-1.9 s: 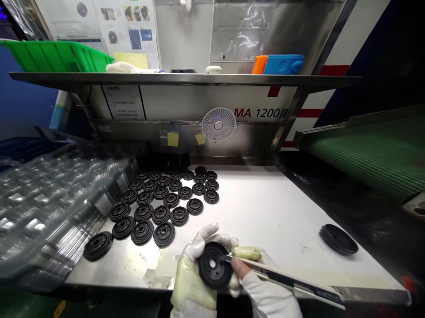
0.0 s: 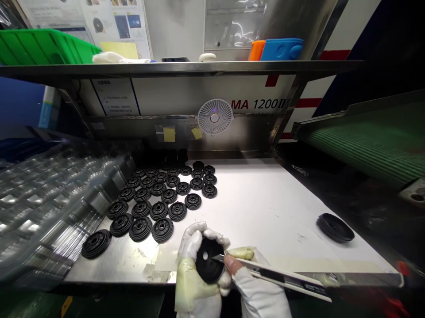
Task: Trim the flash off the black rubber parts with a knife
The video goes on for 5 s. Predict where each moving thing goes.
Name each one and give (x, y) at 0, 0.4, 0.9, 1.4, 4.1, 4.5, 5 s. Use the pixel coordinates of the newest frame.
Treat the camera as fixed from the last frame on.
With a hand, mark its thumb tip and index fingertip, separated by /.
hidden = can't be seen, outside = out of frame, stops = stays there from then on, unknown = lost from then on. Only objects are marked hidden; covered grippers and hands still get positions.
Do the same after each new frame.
utility knife: (274, 276) (273, 274) (270, 273) (276, 252) (345, 208) (268, 209) hidden
black rubber disc: (210, 259) (209, 260) (208, 258) (223, 263) hidden (225, 179) (225, 179)
black rubber disc: (335, 226) (335, 226) (335, 226) (335, 226) (346, 228) (262, 228) (211, 233)
left hand: (200, 230)/(200, 227) (201, 230)/(200, 228) (200, 230)/(199, 227) (227, 254)/(222, 236) (241, 192)/(245, 191) (247, 199)/(264, 203) (209, 213)/(207, 210)
right hand: (225, 254)/(224, 265) (222, 253)/(222, 261) (223, 251)/(226, 258) (239, 242)/(241, 247) (330, 208)/(341, 217) (263, 213)/(260, 214) (233, 234)/(232, 245)

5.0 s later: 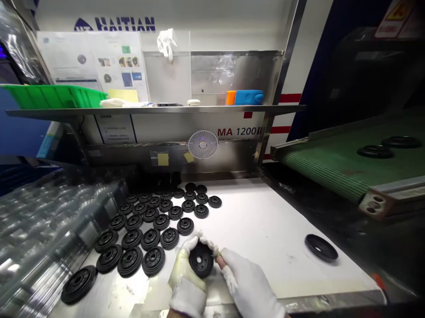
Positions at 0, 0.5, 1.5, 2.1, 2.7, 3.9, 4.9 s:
left hand: (200, 237)/(198, 234) (196, 236)/(193, 229) (196, 231)/(194, 226) (195, 232)/(193, 229) (194, 231)/(192, 231) (195, 233)/(193, 230) (198, 232)/(198, 233)
right hand: (223, 259)/(223, 272) (213, 271)/(215, 284) (219, 267)/(216, 273) (218, 270)/(216, 278) (214, 271)/(213, 281) (213, 277)/(211, 285) (221, 282)/(217, 295)

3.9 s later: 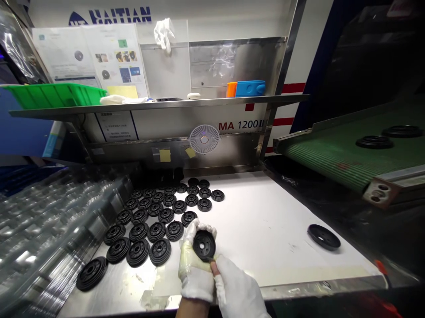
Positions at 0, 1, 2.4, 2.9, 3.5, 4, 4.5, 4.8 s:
utility knife: hidden hidden hidden hidden (341, 224) (329, 216) hidden hidden
black rubber disc: (204, 246) (205, 248) (236, 260) (225, 258) hidden hidden (215, 203) (215, 203)
black rubber disc: (324, 237) (324, 237) (324, 237) (324, 237) (325, 237) (321, 228) (229, 246) (214, 250)
left hand: (199, 225)/(197, 223) (201, 224)/(202, 225) (222, 225)/(231, 224) (212, 226)/(220, 225) (262, 252)/(263, 245) (237, 211)/(238, 197) (220, 219)/(228, 221) (210, 229)/(210, 224)
right hand: (217, 265)/(216, 273) (225, 269)/(221, 282) unknown

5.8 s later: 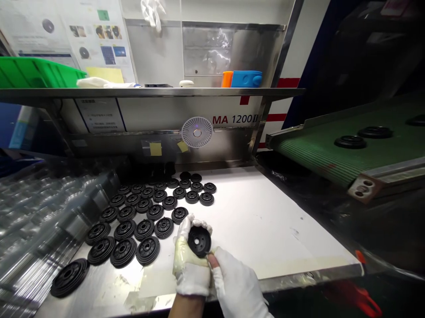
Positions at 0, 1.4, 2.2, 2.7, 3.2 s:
left hand: (193, 219)/(191, 218) (192, 220)/(191, 221) (192, 222)/(192, 221) (193, 221)/(193, 222) (193, 228)/(195, 220)

